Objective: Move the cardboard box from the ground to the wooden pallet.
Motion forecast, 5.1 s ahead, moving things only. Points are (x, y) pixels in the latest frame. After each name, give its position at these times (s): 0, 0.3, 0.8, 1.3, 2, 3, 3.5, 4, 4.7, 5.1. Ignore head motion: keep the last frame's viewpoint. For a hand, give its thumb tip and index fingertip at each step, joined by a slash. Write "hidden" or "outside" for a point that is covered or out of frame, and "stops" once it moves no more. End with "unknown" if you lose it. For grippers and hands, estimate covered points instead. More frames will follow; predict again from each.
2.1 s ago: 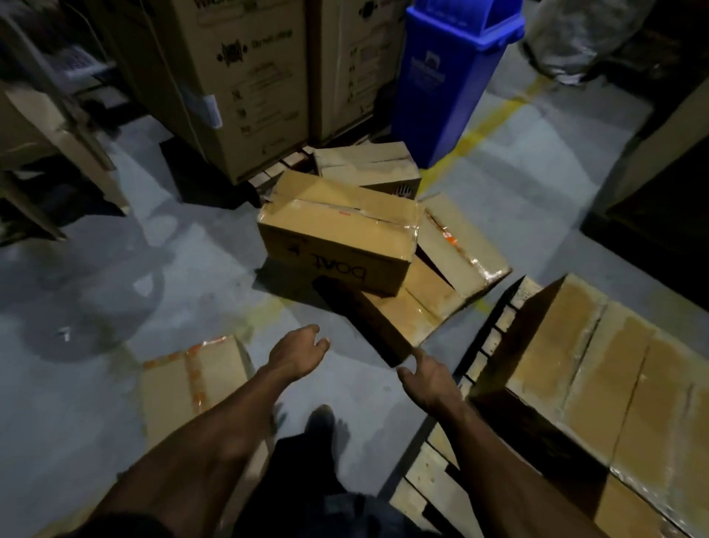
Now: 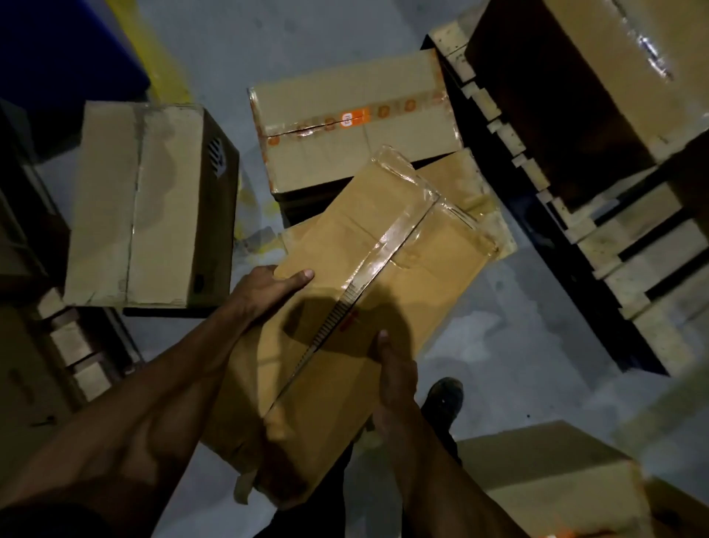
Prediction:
brown cardboard box with split taped seam and red mark: (343, 322) (405, 322) outside outside hidden outside outside outside outside outside
left hand: (315, 266)/(295, 281) (378, 239)/(331, 258) outside/(704, 224) outside unknown
right hand: (381, 328)/(379, 341) (458, 312)/(450, 333) outside unknown

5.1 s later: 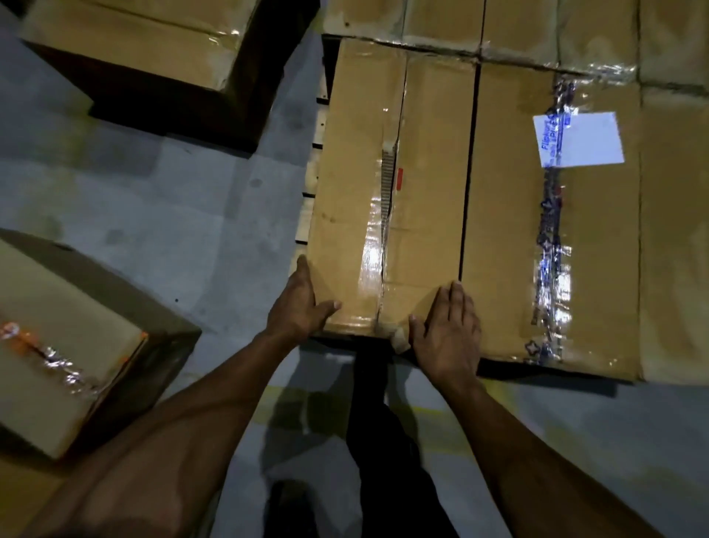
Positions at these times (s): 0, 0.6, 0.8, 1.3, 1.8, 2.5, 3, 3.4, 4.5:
left hand: (345, 298)/(308, 258) (314, 313)/(304, 284) (316, 311)/(304, 283) (323, 312)/(310, 282) (325, 309)/(314, 282) (336, 309)/(313, 274) (399, 348)/(350, 283) (388, 330)/(351, 288) (251, 396)/(234, 362)
right hand: (418, 312)/(448, 286) (440, 332)/(443, 337) (433, 331)/(450, 332) (424, 363)/(454, 339) (449, 366)/(458, 334) (440, 341)/(450, 295) (415, 341)/(449, 297) (409, 343)/(448, 299) (364, 419)/(392, 380)

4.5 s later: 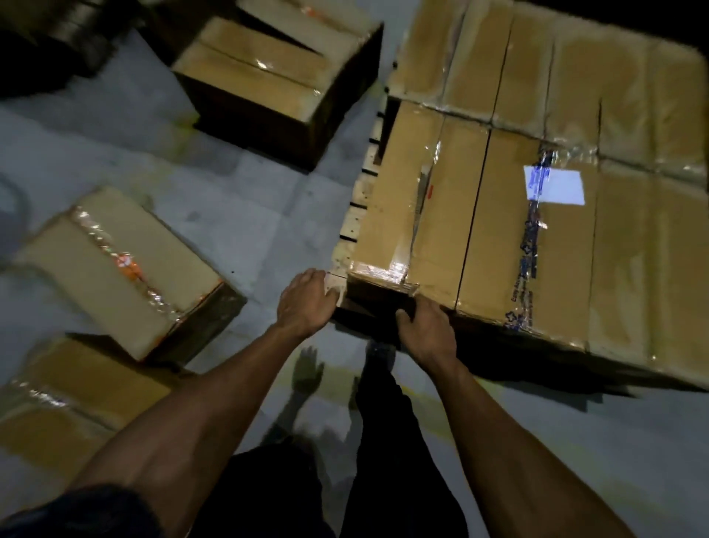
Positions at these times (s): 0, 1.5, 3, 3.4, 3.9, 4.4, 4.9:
brown cardboard box with torn top showing corrugation: (72, 405) (72, 405) (101, 421) (58, 453) outside outside (290, 282)
left hand: (334, 286)/(319, 273) outside (79, 460)/(98, 473) (6, 491)/(45, 511) outside outside (118, 187)/(115, 260)
right hand: (400, 310)/(417, 299) outside/(78, 484) (124, 407)/(155, 376) (62, 426)/(109, 390) outside outside (407, 207)/(473, 225)

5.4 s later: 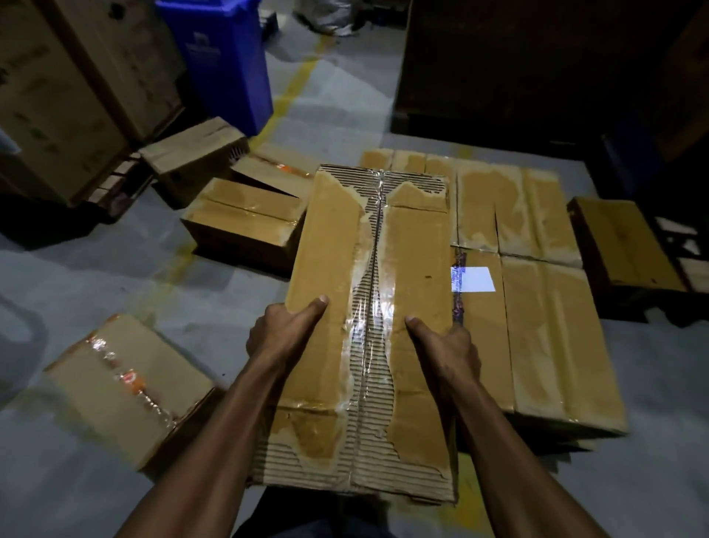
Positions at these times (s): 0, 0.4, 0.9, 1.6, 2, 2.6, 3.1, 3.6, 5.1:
brown cardboard box with torn top showing corrugation: (366, 329) (378, 290) (383, 286) (383, 273) (382, 272) (383, 268) (383, 269) (382, 275) (382, 275)
left hand: (323, 291)/(302, 315) (348, 248)/(331, 270) (343, 268)/(336, 274) (338, 341)/(323, 312) (329, 356)/(322, 311) (328, 348)/(322, 307) (328, 352)/(324, 312) (389, 309)/(383, 296) outside
right hand: (411, 309)/(438, 324) (414, 269)/(431, 283) (409, 285)/(431, 288) (405, 352)/(423, 330) (400, 364)/(423, 332) (411, 354)/(423, 329) (413, 360)/(423, 337) (460, 347)/(471, 341) outside

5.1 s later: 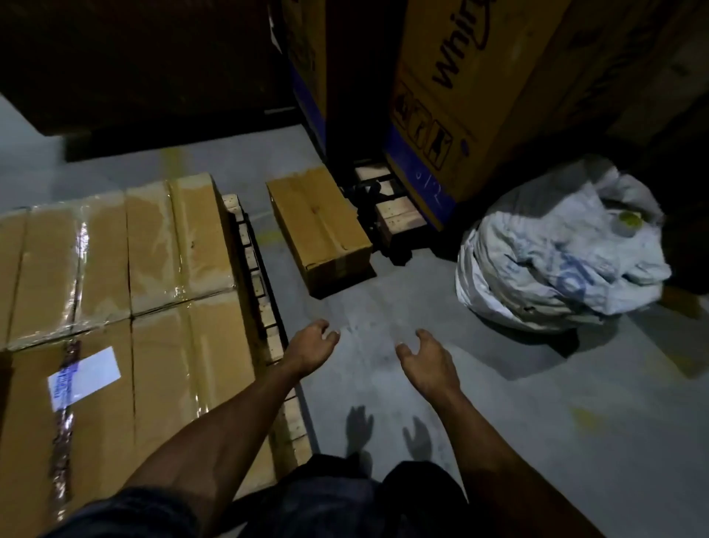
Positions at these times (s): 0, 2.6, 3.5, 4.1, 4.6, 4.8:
brown cardboard box with clear tape and red sticker: (318, 226) (324, 207) (376, 224) (344, 446) outside outside
left hand: (337, 330)/(326, 324) (298, 191)/(294, 211) (364, 231)/(350, 262) outside outside outside
right hand: (399, 343)/(420, 330) (338, 178)/(352, 184) (392, 157)/(391, 159) (358, 371)/(357, 345) outside/(200, 471) outside/(100, 504)

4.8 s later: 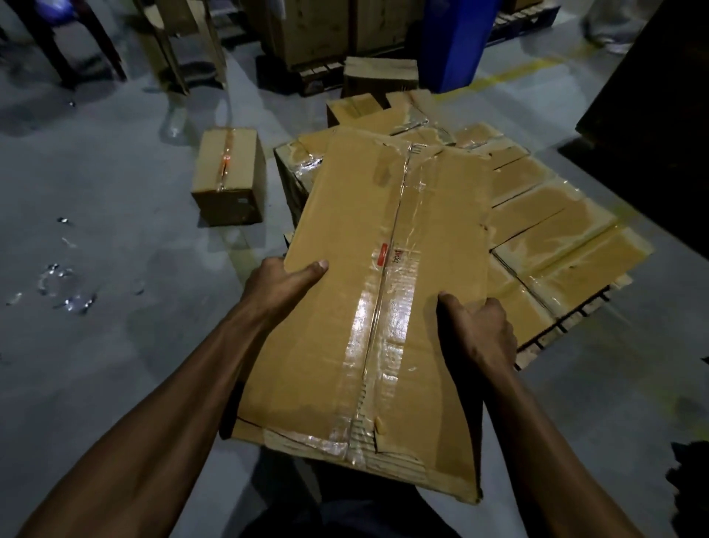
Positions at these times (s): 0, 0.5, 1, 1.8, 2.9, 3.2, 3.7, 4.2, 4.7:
brown cardboard box with clear tape and red sticker: (377, 305) (361, 225) (364, 198) (409, 203) (397, 196) (398, 203) (398, 203) (393, 198) (393, 194)
left hand: (325, 260)/(316, 268) (332, 182)/(325, 195) (350, 158)/(353, 151) (385, 187)/(385, 167) (311, 202)/(314, 204) (312, 205)/(310, 211) (318, 204)/(313, 212) (314, 203)/(305, 207) (308, 205)/(331, 191)
right hand: (449, 286)/(474, 301) (417, 218)/(439, 249) (404, 198)/(423, 235) (428, 229)/(442, 248) (374, 274)/(386, 291) (380, 285)/(392, 299) (381, 286)/(393, 296) (374, 276)/(391, 287) (347, 261)/(383, 257)

